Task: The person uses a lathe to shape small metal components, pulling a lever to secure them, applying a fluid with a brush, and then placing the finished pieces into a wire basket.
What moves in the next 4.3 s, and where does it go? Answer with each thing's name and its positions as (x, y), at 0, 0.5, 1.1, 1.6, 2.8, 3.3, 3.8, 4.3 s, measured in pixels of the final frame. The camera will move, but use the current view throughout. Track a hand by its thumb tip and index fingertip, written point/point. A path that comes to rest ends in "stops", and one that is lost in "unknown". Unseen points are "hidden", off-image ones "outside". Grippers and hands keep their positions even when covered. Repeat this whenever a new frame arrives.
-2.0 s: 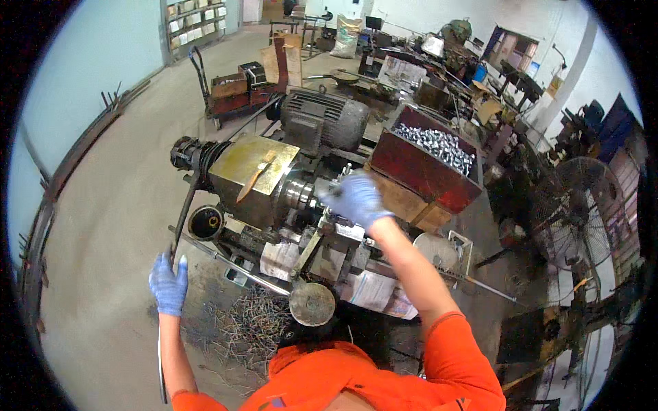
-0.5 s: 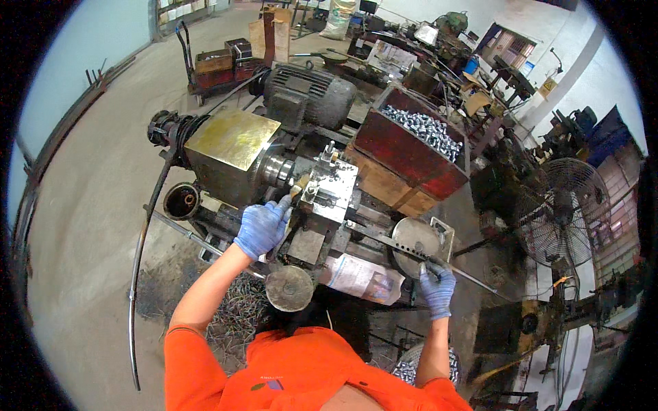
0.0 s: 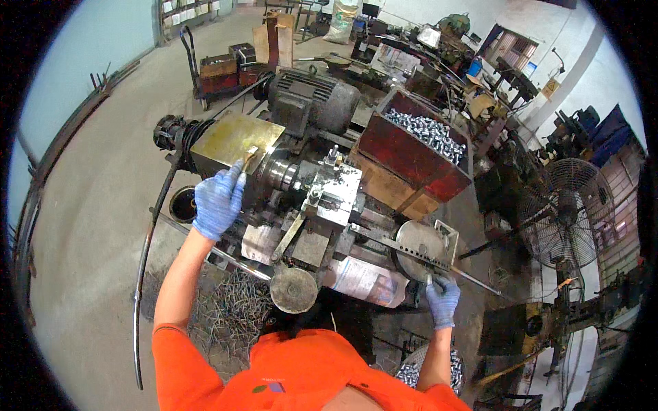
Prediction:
long curved clamping lever: (147, 241) (147, 241) (147, 241) (147, 241) (147, 241) (147, 241) (144, 254) (120, 232)
short dark metal rod tool: (438, 286) (453, 308) hidden hidden (339, 258) hidden hidden hidden
small metal component: (432, 276) (448, 296) hidden hidden hidden hidden hidden hidden
small metal component: hidden hidden hidden hidden (331, 250) (297, 185) (294, 184) hidden
left hand: (242, 178)/(240, 163) (217, 183)/(212, 168) (238, 230)/(236, 229) (239, 228)/(237, 226) (334, 251)/(328, 249) (134, 242)/(131, 236) (131, 279)/(126, 276) (104, 263)/(102, 258)
right hand: (429, 279)/(434, 277) (444, 301)/(452, 302) (427, 373)/(428, 380) (422, 361)/(427, 370) (320, 282)/(327, 264) (290, 197)/(304, 193) (284, 195)/(299, 189) (282, 195)/(305, 193)

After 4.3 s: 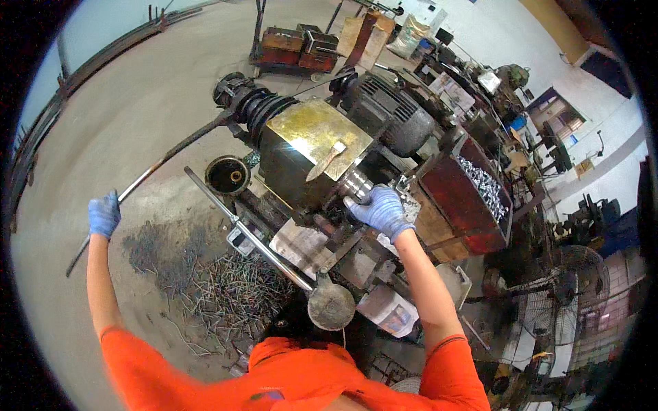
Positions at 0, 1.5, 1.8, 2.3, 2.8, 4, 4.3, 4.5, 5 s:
long curved clamping lever: (144, 177) (164, 184) stops
cross-slide lever with round hub: (257, 244) (257, 244) (249, 240) (253, 242) (239, 232) stops
steel carriage feed lever: (473, 331) (464, 336) (443, 359) (433, 368) (428, 371) (425, 370) stops
lathe carriage with tool block: (399, 211) (387, 216) stops
left hand: (113, 203)/(113, 197) (225, 193)/(219, 189) (255, 200)/(241, 198) (252, 194)/(243, 192) stops
right hand: (347, 205)/(367, 209) (463, 341)/(470, 343) (442, 377)/(445, 383) (428, 410)/outside (426, 410)/outside (422, 410)/outside stops

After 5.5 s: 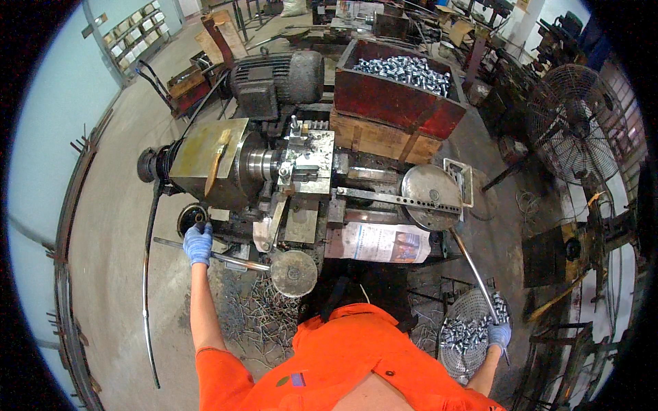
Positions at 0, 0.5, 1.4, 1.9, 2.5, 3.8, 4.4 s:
steel carriage feed lever: (477, 277) (476, 279) (476, 281) (474, 278) (505, 224) stops
left hand: (209, 224)/(204, 225) (208, 224)/(203, 224) (208, 223)/(203, 224) (208, 226)/(203, 226) (211, 224)/(207, 226) (237, 267)/(233, 266) (202, 276)/(201, 272)
right hand: (492, 324)/(500, 327) (490, 325)/(498, 328) (488, 329)/(497, 331) (484, 318)/(494, 320) (505, 223)/(514, 220) (336, 239)/(341, 218) (262, 230)/(264, 209)

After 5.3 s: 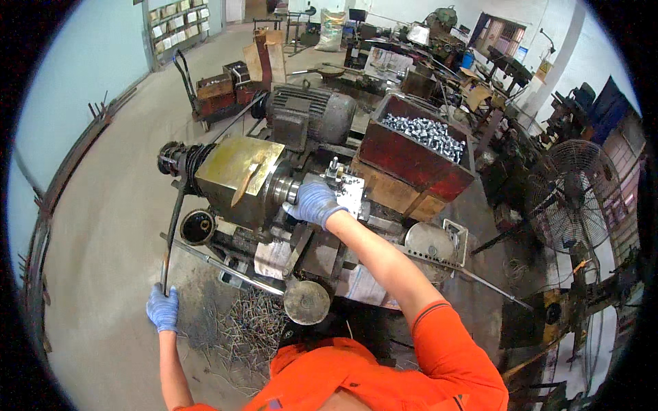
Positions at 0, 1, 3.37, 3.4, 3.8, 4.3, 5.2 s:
long curved clamping lever: (168, 257) (163, 270) stops
short dark metal rod tool: hidden (429, 279) (454, 349) (463, 339) (358, 282) (334, 270) hidden
small metal component: hidden hidden (464, 331) (464, 331) (348, 273) (328, 262) (306, 198)
left hand: (172, 289)/(158, 285) (246, 194)/(236, 177) (211, 231)/(210, 219) (216, 232)/(215, 220) (356, 279)/(349, 272) (326, 262)/(327, 261) (146, 286)/(142, 281)
right hand: (287, 206)/(304, 201) (417, 276)/(425, 271) (466, 342)/(460, 340) (474, 337)/(468, 333) (343, 296)/(349, 288) (325, 288)/(326, 276) (297, 211)/(309, 197)

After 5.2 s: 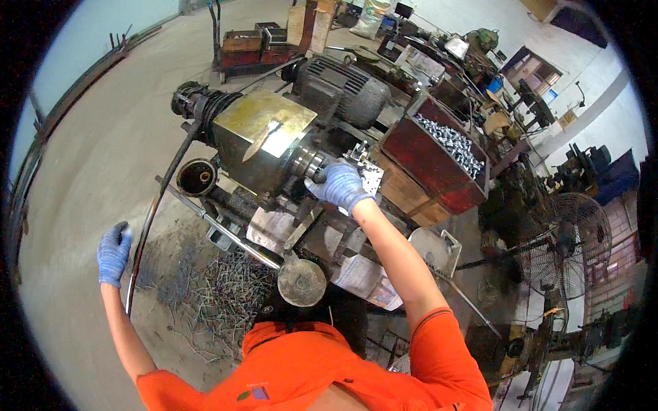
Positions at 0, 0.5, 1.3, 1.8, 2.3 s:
long curved clamping lever: (150, 218) (147, 230) (122, 187) (135, 196) (135, 196)
lathe carriage with tool block: (365, 180) (365, 180) (365, 180) (365, 180) (346, 188)
short dark metal rod tool: hidden hidden hidden (411, 210) (466, 286)
left hand: (128, 232)/(124, 225) (122, 268)/(117, 264) (95, 225)/(94, 217) (204, 230)/(198, 227) (199, 233)/(193, 228)
right hand: (309, 184)/(324, 172) (309, 180)/(322, 172) (309, 181)/(327, 180) (395, 204)/(401, 201) (457, 282)/(462, 283)

